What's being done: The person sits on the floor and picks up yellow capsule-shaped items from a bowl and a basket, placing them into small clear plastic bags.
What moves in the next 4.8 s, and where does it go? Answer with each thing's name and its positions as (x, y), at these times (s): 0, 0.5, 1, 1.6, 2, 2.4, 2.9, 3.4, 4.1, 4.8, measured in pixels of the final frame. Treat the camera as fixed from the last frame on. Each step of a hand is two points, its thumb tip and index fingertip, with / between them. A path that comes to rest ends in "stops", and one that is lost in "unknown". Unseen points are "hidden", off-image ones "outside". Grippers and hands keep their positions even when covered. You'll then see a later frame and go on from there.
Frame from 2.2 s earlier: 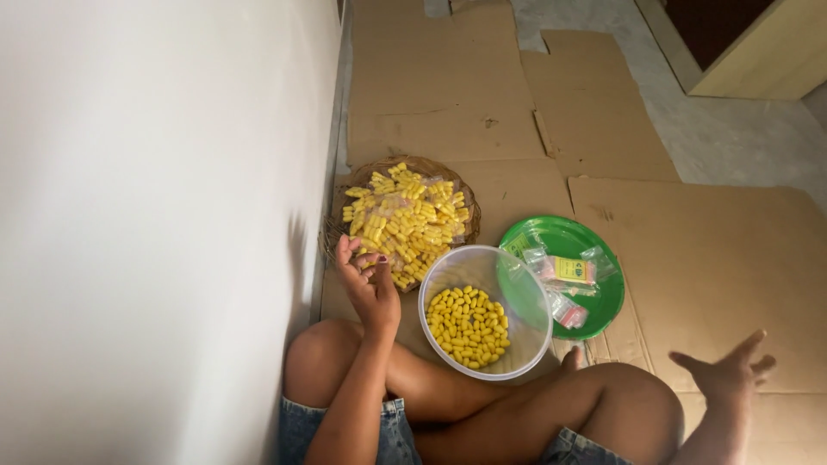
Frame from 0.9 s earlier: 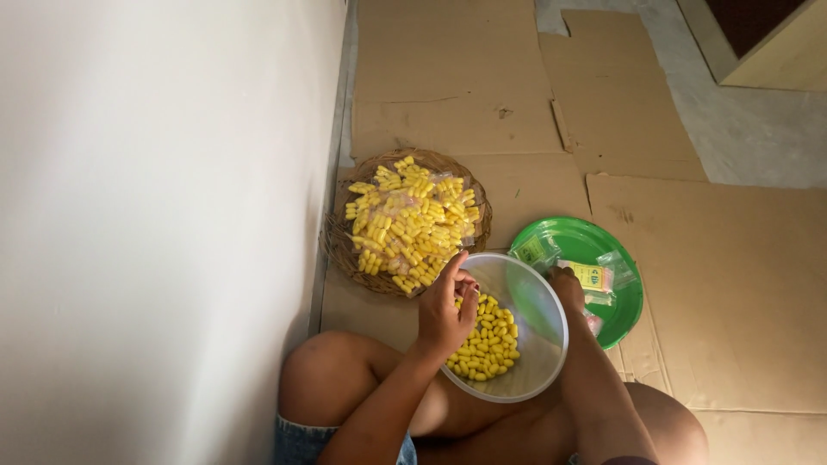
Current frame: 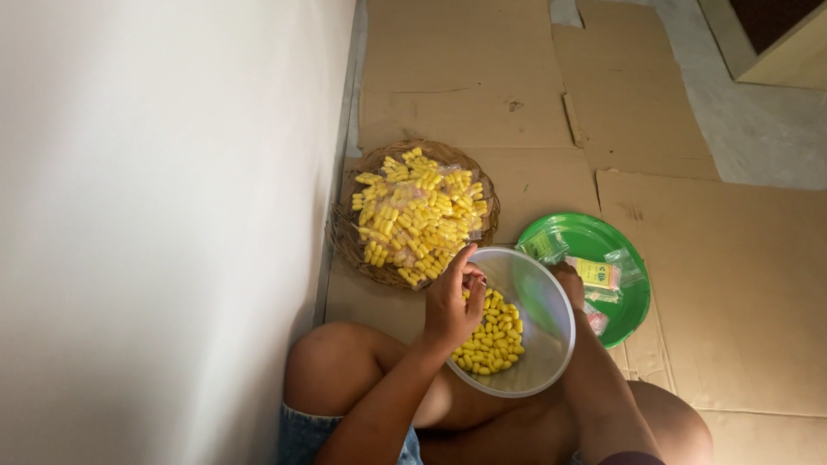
small clear plastic bag: hidden hidden hidden hidden (555, 265) (503, 287) stops
left hand: (478, 277)/(472, 247) (476, 277)/(471, 246) (476, 274)/(472, 243) (478, 277)/(474, 244) (498, 286)/(487, 253) (494, 283)/(496, 278) (497, 287)/(501, 286) (497, 285)/(496, 281) (501, 293)/(494, 292) (496, 298)/(502, 292)
right hand: (547, 275)/(551, 263) (541, 275)/(546, 272) (555, 280)/(556, 281) (557, 275)/(558, 276) (573, 262)/(590, 259) (525, 283)/(541, 270) (524, 286)/(542, 271) (511, 288)/(511, 282) (498, 300)/(501, 294) (513, 297)/(508, 298)

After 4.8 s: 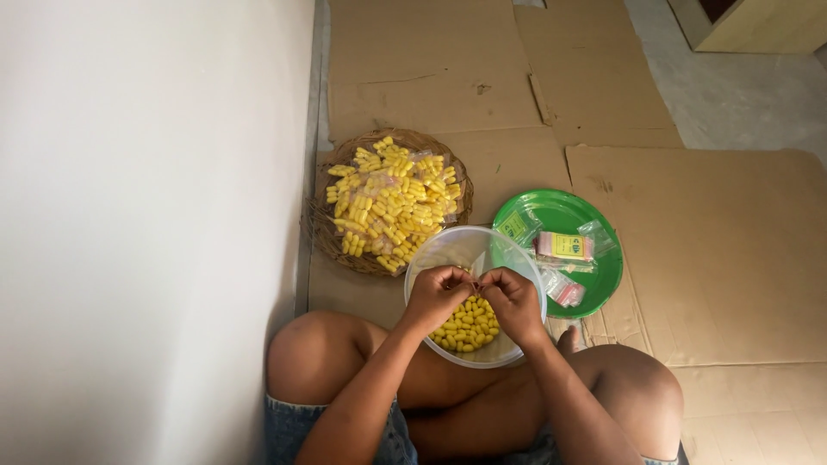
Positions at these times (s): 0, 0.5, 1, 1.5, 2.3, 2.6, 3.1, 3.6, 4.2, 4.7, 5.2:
small clear plastic bag: (476, 274) (474, 276) (468, 275) (467, 273) (484, 268) (477, 276) (469, 255) (477, 272) (479, 274) (463, 273) (458, 270)
left hand: (470, 288)/(475, 281) (475, 288)/(476, 285) (468, 286)/(464, 289) (461, 282)/(460, 287) (462, 263)/(461, 256) (462, 264)/(460, 263) (439, 256)/(446, 259) (478, 282)/(481, 249) (474, 282)/(485, 259) (476, 274)/(469, 250) (476, 274)/(463, 246)
right hand: (488, 285)/(483, 287) (483, 281)/(477, 279) (480, 279)/(476, 280) (483, 283)/(467, 283) (488, 280)/(468, 267) (476, 288)/(461, 282) (498, 270)/(491, 268) (475, 285)/(465, 281) (473, 287)/(469, 267) (488, 278)/(488, 261) (475, 288)/(474, 285)

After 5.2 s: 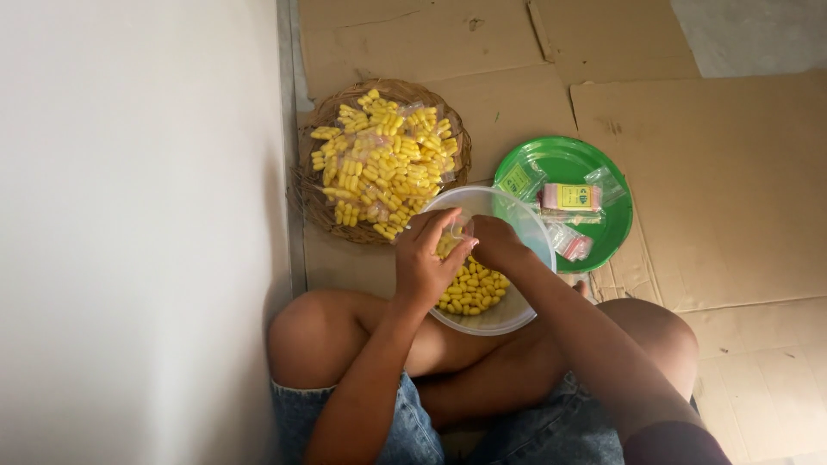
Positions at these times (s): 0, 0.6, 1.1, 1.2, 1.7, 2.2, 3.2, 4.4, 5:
small clear plastic bag: (455, 234) (457, 236) (461, 241) (466, 239) (467, 239) (472, 229) stops
yellow capsule: hidden hidden (503, 234) (491, 236) (479, 235) (465, 233) (466, 237) (470, 240) (462, 241)
left hand: (475, 236)/(459, 207) (481, 236)/(464, 209) (471, 243)/(467, 215) (472, 246)/(469, 218) (474, 246)/(471, 216) (455, 223)/(458, 219) (459, 229)/(456, 215) (452, 231)/(447, 200) (465, 245)/(437, 188)
right hand: (475, 246)/(474, 242) (471, 242)/(471, 237) (507, 242)/(496, 224) (497, 244)/(487, 224) (475, 250)/(473, 237) (477, 245)/(474, 231) (475, 246)/(472, 232) (488, 235)/(479, 237) (491, 239)/(478, 239)

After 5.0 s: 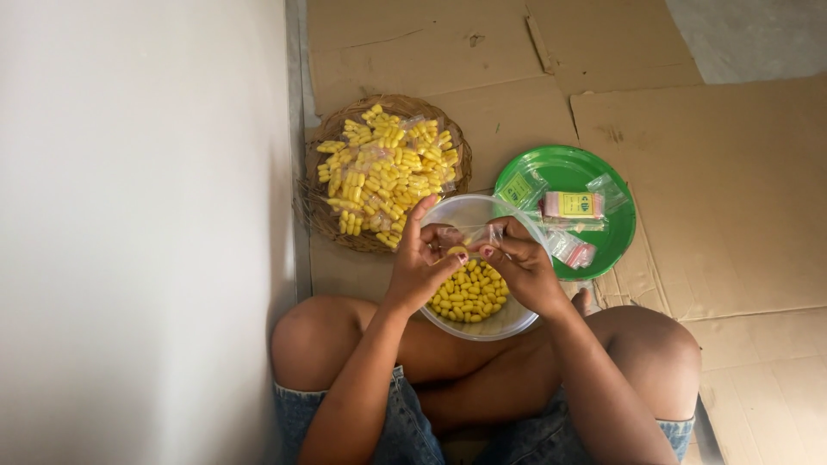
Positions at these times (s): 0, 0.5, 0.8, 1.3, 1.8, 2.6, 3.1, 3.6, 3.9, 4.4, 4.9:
small clear plastic bag: (468, 240) (463, 244) (466, 243) (465, 250) (458, 247) (448, 248) (449, 244) (449, 250) (455, 257) stops
yellow capsule: (457, 251) (456, 248) (456, 247) (452, 247) (449, 247) (444, 255) (441, 251) (442, 260) (449, 263) (445, 262) hidden
yellow capsule: hidden hidden hidden hidden hidden hidden hidden hidden (491, 246) (482, 247) (473, 247)
left hand: (460, 254)/(433, 200) (458, 263)/(452, 220) (461, 259)/(436, 199) (474, 260)/(473, 227) (471, 249)/(457, 219) (471, 247)/(448, 219) (471, 245)/(450, 215) (475, 255)/(454, 225) (471, 260)/(458, 230) (461, 262)/(453, 234) (466, 272)/(463, 229)
right hand: (484, 248)/(472, 248) (474, 251)/(469, 254) (479, 247)/(469, 251) (468, 250)/(458, 259) (481, 247)/(475, 228) (460, 255)/(463, 248) (463, 276)/(465, 268) (467, 270)/(469, 260) (491, 254)/(494, 239) (466, 261)/(468, 249) (466, 263)/(464, 252)

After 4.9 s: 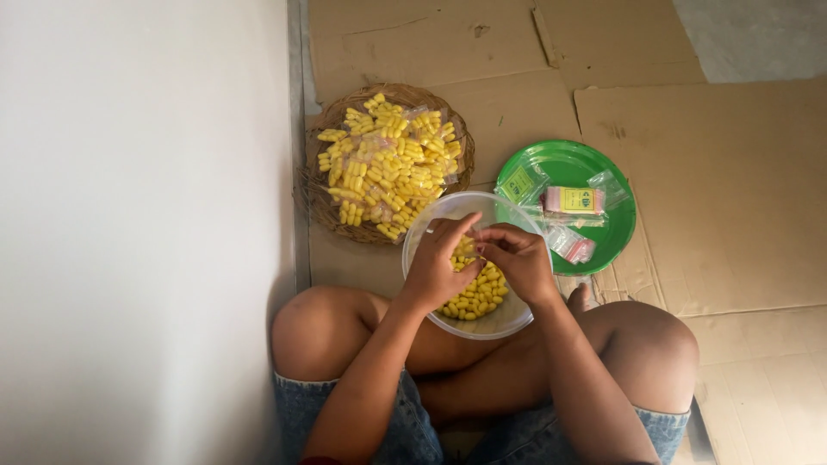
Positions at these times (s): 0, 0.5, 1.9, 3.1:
yellow capsule: (484, 233) (475, 233) (461, 241) hidden
left hand: (478, 257)/(478, 213) (460, 245)/(442, 197) (463, 229)/(464, 226) (481, 263)/(487, 222)
right hand: (477, 249)/(476, 238) (479, 245)/(485, 230) (481, 245)/(467, 235) (474, 244)/(460, 251)

